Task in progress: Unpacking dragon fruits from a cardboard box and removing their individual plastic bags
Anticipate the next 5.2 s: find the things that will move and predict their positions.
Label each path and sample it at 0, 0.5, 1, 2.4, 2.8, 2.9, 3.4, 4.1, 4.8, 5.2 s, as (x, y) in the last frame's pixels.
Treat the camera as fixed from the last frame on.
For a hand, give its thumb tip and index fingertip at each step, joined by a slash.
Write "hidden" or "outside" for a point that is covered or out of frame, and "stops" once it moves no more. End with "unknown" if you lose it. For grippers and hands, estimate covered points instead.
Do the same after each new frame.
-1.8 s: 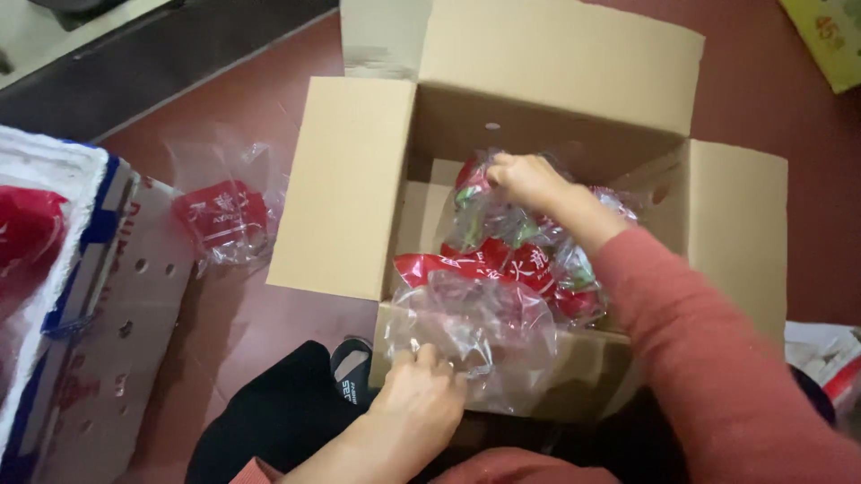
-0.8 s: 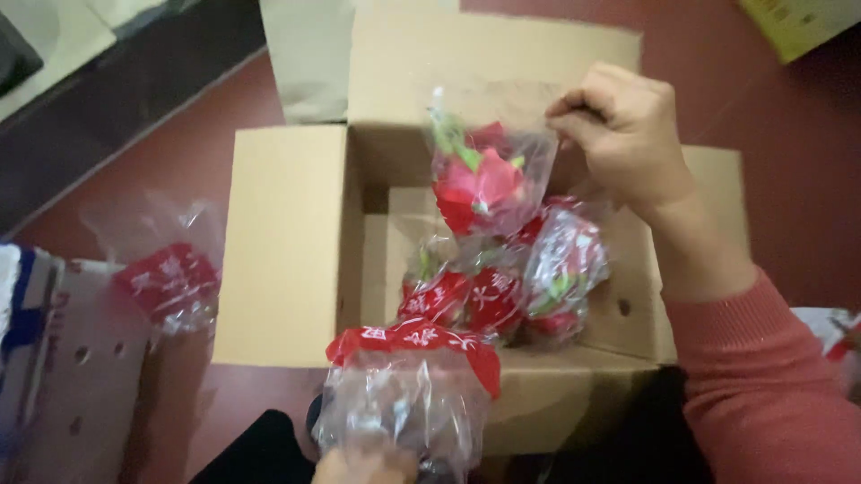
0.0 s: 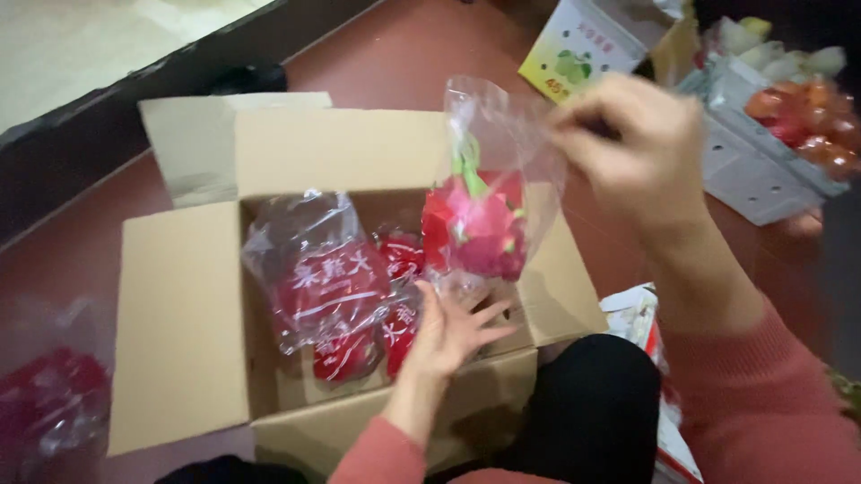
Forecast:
pink dragon fruit: (480, 231) (420, 300) (455, 295) (545, 280) (595, 295) (609, 294) (583, 267) (414, 181) (410, 143) (379, 147)
clear plastic bag with red label: (491, 199) (443, 294) (498, 300) (494, 279) (426, 252) (392, 242) (421, 334) stops
left hand: (413, 278)/(467, 261) (374, 295)/(422, 258) (392, 298)/(417, 258) (392, 259)/(388, 260) (330, 238)/(325, 247) (298, 237)/(291, 244) (508, 339)/(449, 234) (357, 202)/(418, 184) (356, 149)/(431, 134) (331, 157)/(404, 152)
right hand: (558, 138)/(556, 132) (531, 337)/(517, 328) (493, 305)/(490, 287) (625, 290)/(609, 262) (684, 303)/(653, 266) (706, 309)/(673, 274) (674, 283)/(660, 258) (583, 242)/(551, 177) (593, 246)/(556, 212) (575, 319)/(545, 286)

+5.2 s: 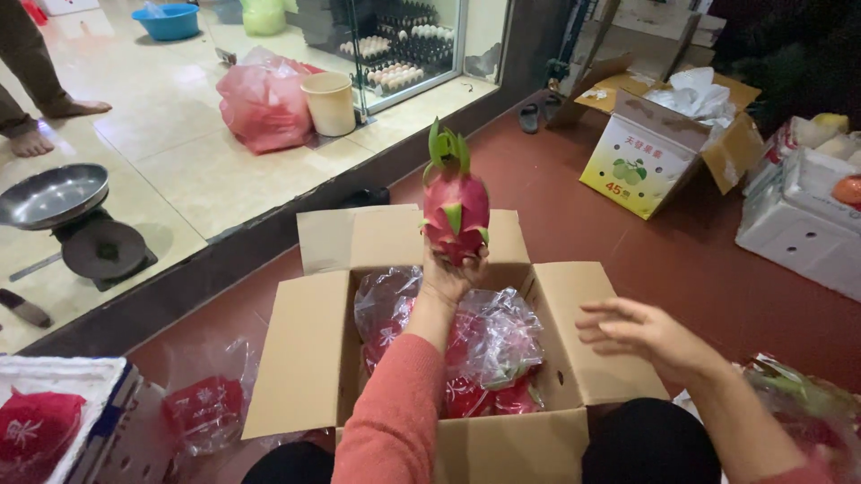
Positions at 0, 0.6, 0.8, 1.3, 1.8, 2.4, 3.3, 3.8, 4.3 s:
pink dragon fruit: (455, 212) (441, 191) (435, 195) (417, 216) (429, 222) (452, 241) (542, 268) (567, 289) (546, 285)
left hand: (424, 220)/(471, 215) (408, 207)/(464, 206) (401, 210)/(458, 209) (382, 237)/(435, 226) (404, 255)/(427, 227) (413, 259)/(459, 252) (553, 319)/(467, 255) (558, 322)/(510, 294) (552, 332)/(464, 275)
right hand: (605, 326)/(585, 309) (658, 422)/(618, 396) (643, 412)/(613, 392) (643, 407)/(607, 387) (638, 404)/(604, 383) (583, 321)/(571, 293) (641, 254)/(579, 225) (640, 267)/(593, 242) (617, 273)/(592, 242)

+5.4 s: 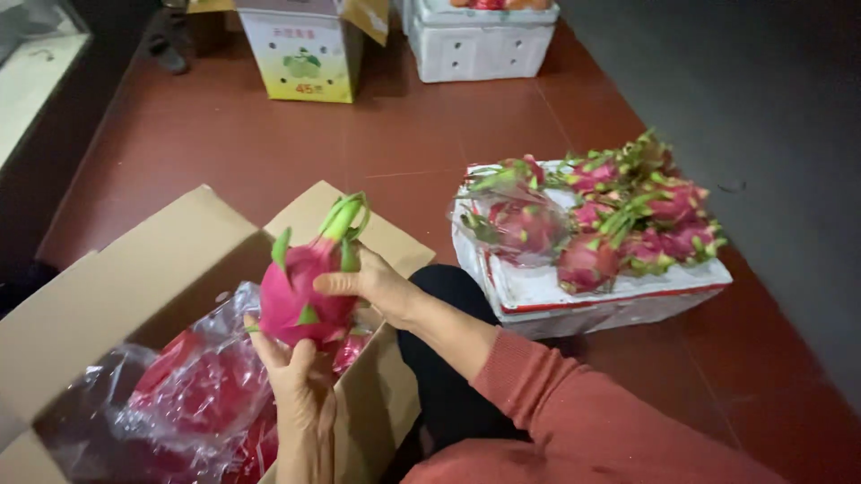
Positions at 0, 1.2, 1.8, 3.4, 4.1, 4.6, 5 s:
clear plastic bag with red label: (94, 410) (94, 410) (94, 410) (94, 410) (94, 410) outside outside
pink dragon fruit: (307, 292) (580, 177) (562, 202) hidden hidden hidden hidden
clear plastic bag with red label: (199, 376) (199, 376) (199, 376) (199, 376) outside outside outside
left hand: (315, 340)/(253, 304) (356, 299)/(323, 279) (337, 329)/(312, 305) (204, 421)/(103, 391) outside outside outside
right hand: (320, 287)/(307, 253) (597, 141)/(597, 150) (571, 170)/(587, 181) unknown

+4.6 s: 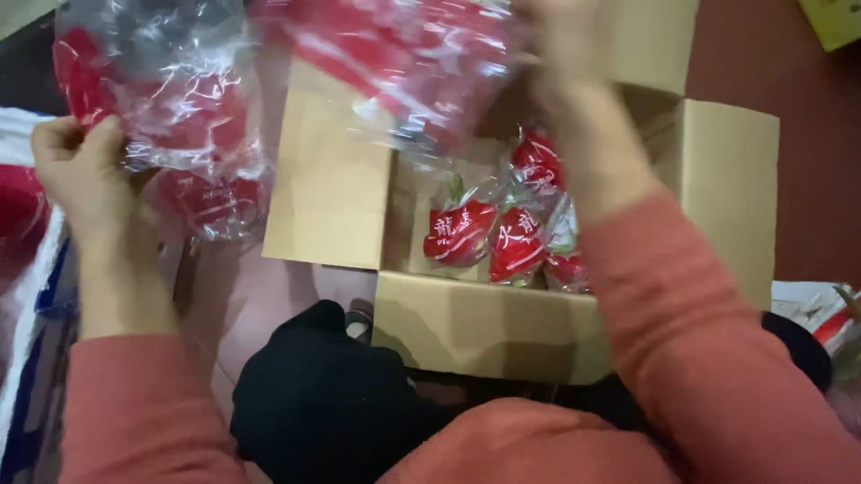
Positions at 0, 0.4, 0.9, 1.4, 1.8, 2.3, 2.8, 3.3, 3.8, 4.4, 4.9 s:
clear plastic bag with red label: (404, 60) (243, 74) (237, 58) stops
clear plastic bag with red label: (168, 94) (220, 154) (233, 195) stops
pink dragon fruit: (459, 233) (459, 233) (459, 233) (488, 178) (554, 230) (557, 220) (570, 221) (578, 224) (589, 230) (659, 223) (643, 279)
clear plastic bag with red label: (459, 222) (459, 222) (462, 225) (512, 180) (589, 248) (605, 237) (611, 239) (624, 238) (652, 246) (719, 254) (702, 309)
left hand: (113, 131)/(88, 123) (181, 196)/(92, 159) (257, 215)/(246, 176) (449, 240)/(478, 242) (482, 213)/(538, 185) (494, 204)/(539, 187) (500, 205)/(537, 200) (504, 208)/(542, 201) (522, 198)/(543, 207) (542, 206)/(553, 197) (569, 216)/(574, 218)
right hand: (526, 2)/outside (489, 180)/(484, 134) (484, 192)/(490, 168) (549, 201)/(569, 197) (737, 370)/(704, 348) (725, 296)/(701, 222) (717, 330)/(712, 274) (704, 319)/(697, 246) (635, 310)/(627, 198) (761, 247)/(735, 199) (744, 325)/(714, 294)

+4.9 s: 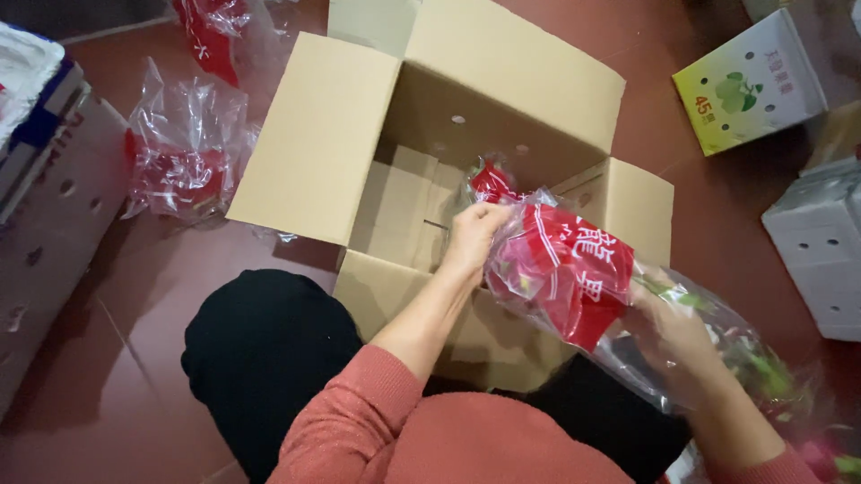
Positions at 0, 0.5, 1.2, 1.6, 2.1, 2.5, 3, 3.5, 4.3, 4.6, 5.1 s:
pink dragon fruit: (554, 262) (572, 258) (592, 254) (591, 260) (547, 258) (597, 270) (686, 271) (640, 233) (534, 235) (521, 210) (558, 201)
clear plastic bag with red label: (592, 282) (606, 276) (630, 277) (626, 282) (577, 268) (561, 262) (475, 189) (418, 212) stops
left hand: (504, 214)/(508, 217) (488, 200)/(494, 203) (560, 264)/(572, 258) (506, 216)/(504, 194) (483, 215)/(488, 217) (447, 210)/(454, 211) (380, 198)/(388, 201) (587, 223)/(587, 212) (492, 251)/(520, 172) (479, 178)/(527, 188) (519, 160)/(553, 198)
right hand: (619, 303)/(601, 277) (642, 296)/(628, 260) (663, 264)/(637, 241) (662, 282)/(648, 259) (655, 311)/(644, 287) (710, 311)/(690, 292) (812, 331)/(791, 306) (730, 298)/(726, 282) (614, 333)/(638, 283) (602, 309)/(648, 255) (575, 258)/(612, 143)

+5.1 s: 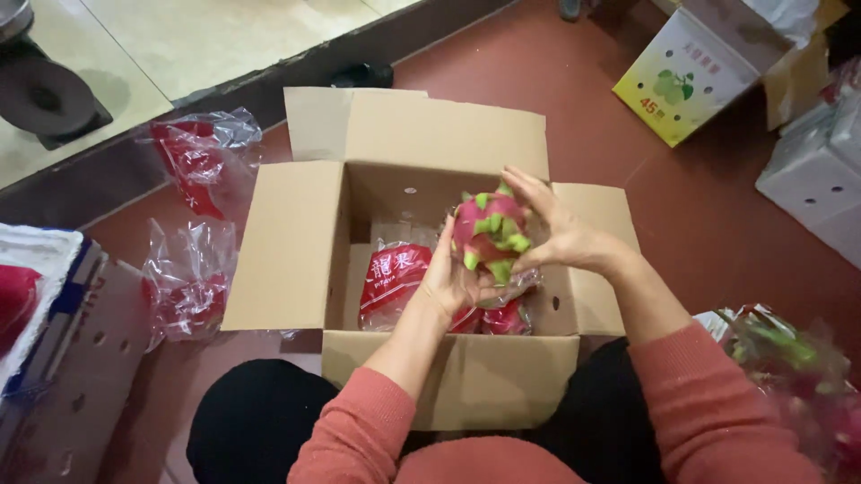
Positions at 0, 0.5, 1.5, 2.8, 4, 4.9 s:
pink dragon fruit: (488, 233) (516, 222) (617, 244) outside outside hidden
left hand: (446, 209)/(496, 229) (473, 201)/(513, 258) (615, 275)/(579, 217) (762, 339)/(758, 285) (530, 252)/(543, 244) (373, 223)/(356, 211)
right hand: (511, 278)/(505, 176) (541, 237)/(543, 174) (665, 217)/(646, 218) outside outside (797, 319)/(762, 255)

